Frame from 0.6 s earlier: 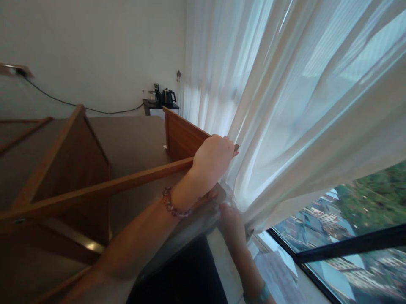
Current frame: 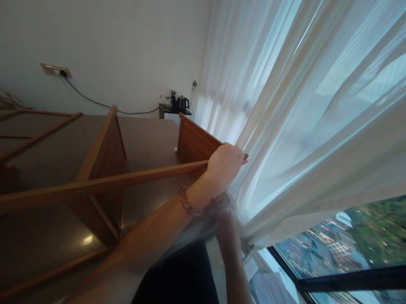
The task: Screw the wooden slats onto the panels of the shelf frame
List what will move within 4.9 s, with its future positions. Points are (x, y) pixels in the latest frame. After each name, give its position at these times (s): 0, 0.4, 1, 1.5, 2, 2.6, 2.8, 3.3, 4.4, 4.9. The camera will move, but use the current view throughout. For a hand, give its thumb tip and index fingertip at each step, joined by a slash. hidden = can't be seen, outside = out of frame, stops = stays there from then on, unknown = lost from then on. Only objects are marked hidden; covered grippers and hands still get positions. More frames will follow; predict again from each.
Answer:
left hand: (244, 162)/(234, 160) (244, 161)/(235, 160) (244, 160)/(234, 160) (244, 160)/(235, 159) (244, 160)/(234, 160) (244, 160)/(234, 160) (244, 160)/(234, 160) (244, 160)/(234, 160) (242, 158)/(237, 161) (255, 156)/(238, 159)
right hand: (227, 213)/(217, 211) (222, 216)/(217, 214) (228, 214)/(223, 213) (219, 207)/(219, 206) stops

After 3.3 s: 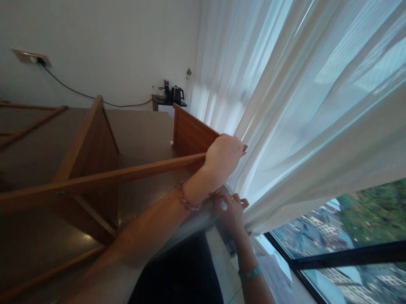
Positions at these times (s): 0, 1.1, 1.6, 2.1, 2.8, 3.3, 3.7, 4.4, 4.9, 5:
small metal hex key: hidden hidden (231, 191) (264, 189) (253, 160) (245, 155) stops
left hand: (243, 152)/(233, 152) (241, 149)/(235, 152) (254, 147)/(236, 151) (251, 145)/(233, 153) (237, 152)/(236, 151) (236, 151)/(236, 146) (237, 149)/(232, 149) (237, 150)/(231, 150) (236, 157)/(230, 153) (236, 154)/(230, 152)

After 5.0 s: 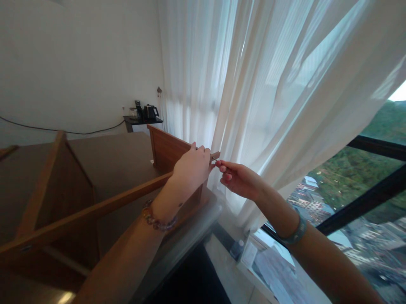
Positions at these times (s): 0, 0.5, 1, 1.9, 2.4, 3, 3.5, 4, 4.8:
small metal hex key: (216, 162) (215, 161) (216, 160) (216, 159) (215, 163) (233, 178) (233, 168) (230, 171) (226, 176)
right hand: (219, 161)/(218, 163) (219, 165)/(214, 171) (220, 158)/(217, 176) (224, 163)/(218, 163) (226, 164)/(216, 152) (228, 167)/(227, 155) (229, 168)/(228, 166) (214, 162)/(215, 159) (224, 165)/(229, 163)

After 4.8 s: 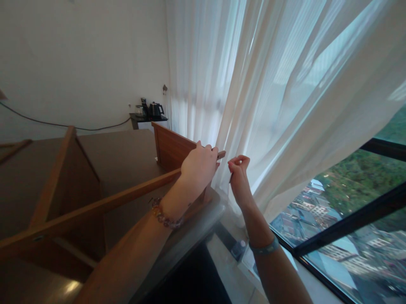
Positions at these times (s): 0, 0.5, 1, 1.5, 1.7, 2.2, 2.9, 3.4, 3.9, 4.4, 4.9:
small metal hex key: (231, 176) hidden hidden hidden hidden hidden (224, 160) stops
right hand: (229, 164)/(235, 162) (233, 216)/(234, 216) (214, 272)/(208, 266) (204, 292)/(196, 281) (206, 280)/(202, 279) unknown

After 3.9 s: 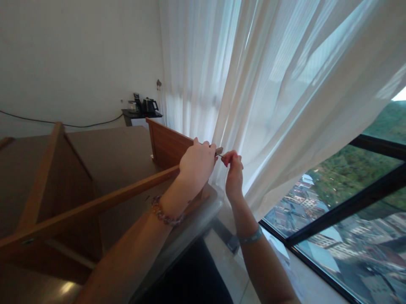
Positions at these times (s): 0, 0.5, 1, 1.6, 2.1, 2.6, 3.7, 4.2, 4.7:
right hand: (237, 154)/(224, 164) (232, 152)/(224, 160) (231, 156)/(229, 154) (230, 158)/(227, 164) (230, 162)/(227, 158) (233, 158)/(223, 158) (232, 160)/(229, 152) (231, 161)/(224, 154) (232, 159)/(224, 156)

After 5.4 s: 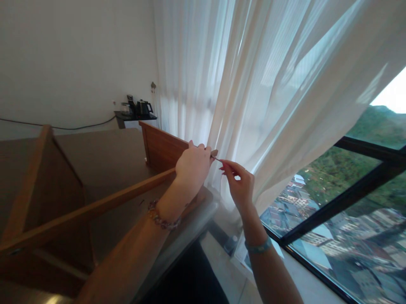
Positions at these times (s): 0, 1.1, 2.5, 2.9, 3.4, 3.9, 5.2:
right hand: (225, 165)/(220, 162) (229, 161)/(236, 149) (228, 163)/(222, 166) (232, 162)/(221, 161) (230, 165)/(222, 155) (229, 166)/(220, 164) (231, 160)/(229, 156)

